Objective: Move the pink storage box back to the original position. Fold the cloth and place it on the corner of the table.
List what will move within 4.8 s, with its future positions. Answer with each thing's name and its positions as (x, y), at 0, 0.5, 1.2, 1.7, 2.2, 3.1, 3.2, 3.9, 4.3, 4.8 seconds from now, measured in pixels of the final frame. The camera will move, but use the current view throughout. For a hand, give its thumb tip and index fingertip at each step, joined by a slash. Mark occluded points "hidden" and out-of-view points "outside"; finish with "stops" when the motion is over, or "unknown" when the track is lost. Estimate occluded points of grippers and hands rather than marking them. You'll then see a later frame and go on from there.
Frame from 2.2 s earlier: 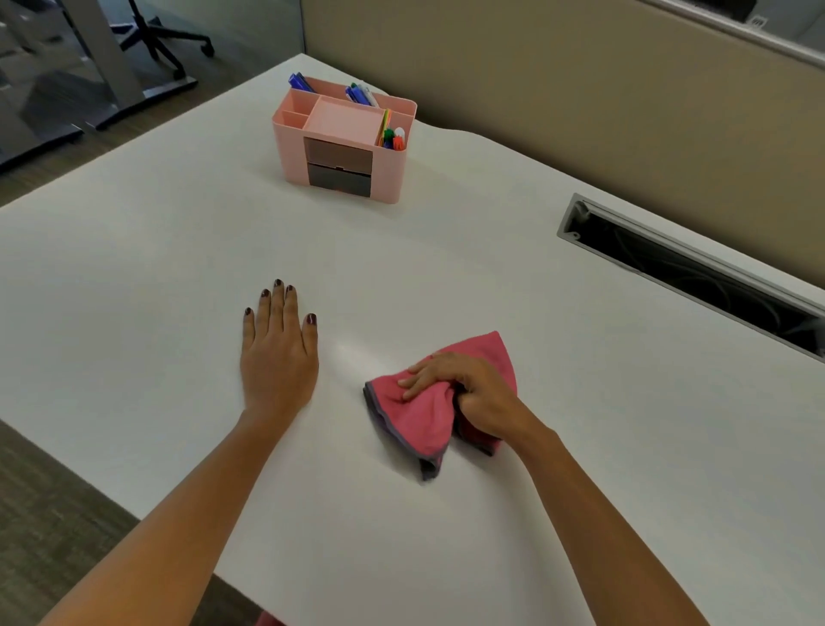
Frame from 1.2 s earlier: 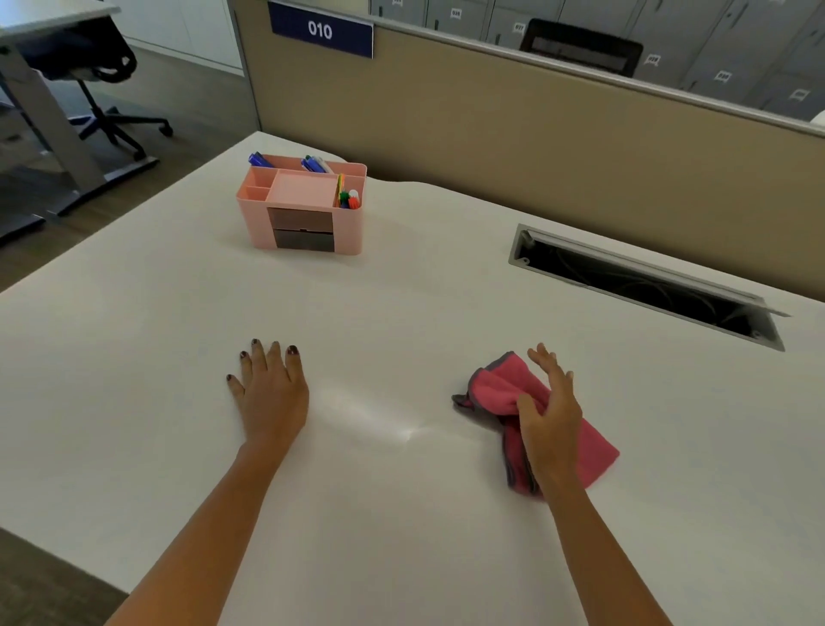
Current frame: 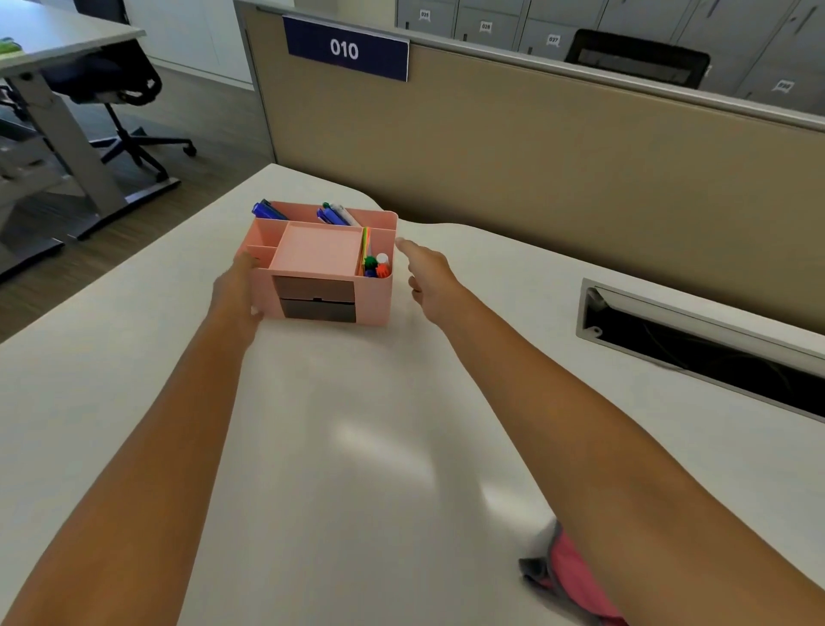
pink cloth with gray trim: (577, 581) (577, 581) (577, 581) (577, 581) (577, 581) (577, 581) (577, 581) (577, 581) (577, 581) (600, 558)
pink storage box with markers: (318, 265) (319, 263) (461, 236) (522, 253) (525, 258) (532, 246) stops
left hand: (258, 255)/(249, 256) (255, 253)/(252, 253) (403, 206)/(415, 207) (476, 212)/(480, 220) (475, 224)/(472, 233) (491, 222)/(478, 212) (490, 220)/(478, 213) (506, 253)/(479, 240) (541, 381)/(522, 359) (591, 509)/(555, 474)
right hand: (397, 242)/(408, 253) (388, 244)/(389, 252) (542, 234)/(531, 237) (602, 254)/(590, 259) (603, 253)/(592, 259) (576, 285)/(599, 268) (578, 284)/(600, 266) (575, 316)/(601, 289) (668, 433)/(659, 412) outside

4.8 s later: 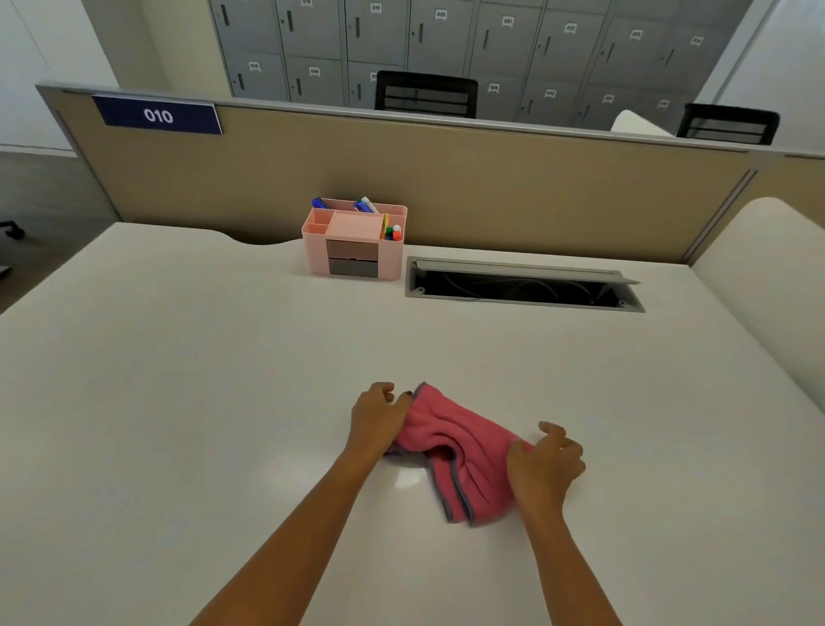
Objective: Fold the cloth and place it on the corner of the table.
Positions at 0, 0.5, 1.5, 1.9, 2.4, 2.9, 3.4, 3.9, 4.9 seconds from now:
pink cloth with gray trim: (464, 449) (458, 449) (472, 405) (462, 434) (462, 446) (464, 445) (464, 451) (461, 449) (603, 349)
left hand: (407, 392)/(390, 384) (421, 413)/(391, 420) (424, 365)/(423, 356) (416, 399)/(416, 391) (417, 421)/(390, 411) (426, 468)/(444, 445) (421, 484)/(428, 476) (438, 414)/(400, 431) (592, 342)/(614, 355)
right hand: (525, 445)/(545, 428) (507, 448)/(510, 452) (529, 401)/(528, 384) (518, 430)/(532, 417) (528, 437)/(525, 444) (529, 448)/(523, 447) (526, 484)/(547, 483) (514, 434)/(528, 458) (710, 299)/(697, 292)

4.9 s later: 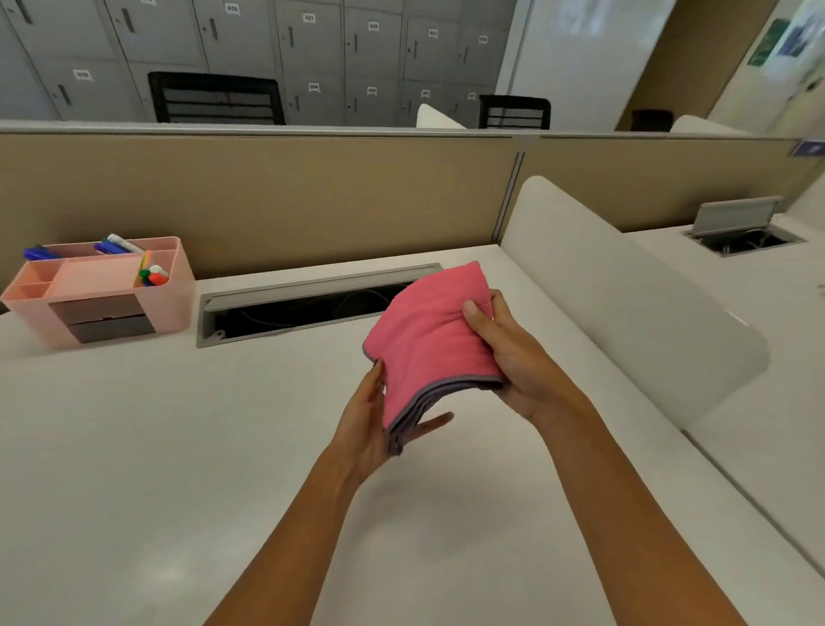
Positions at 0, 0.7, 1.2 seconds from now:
pink cloth with gray trim: (434, 346) (515, 307) (512, 308)
left hand: (388, 361)/(420, 365) (477, 307)/(484, 286) (500, 316)/(474, 281)
right hand: (464, 300)/(458, 293) (547, 302)/(541, 286) (543, 300)/(527, 279)

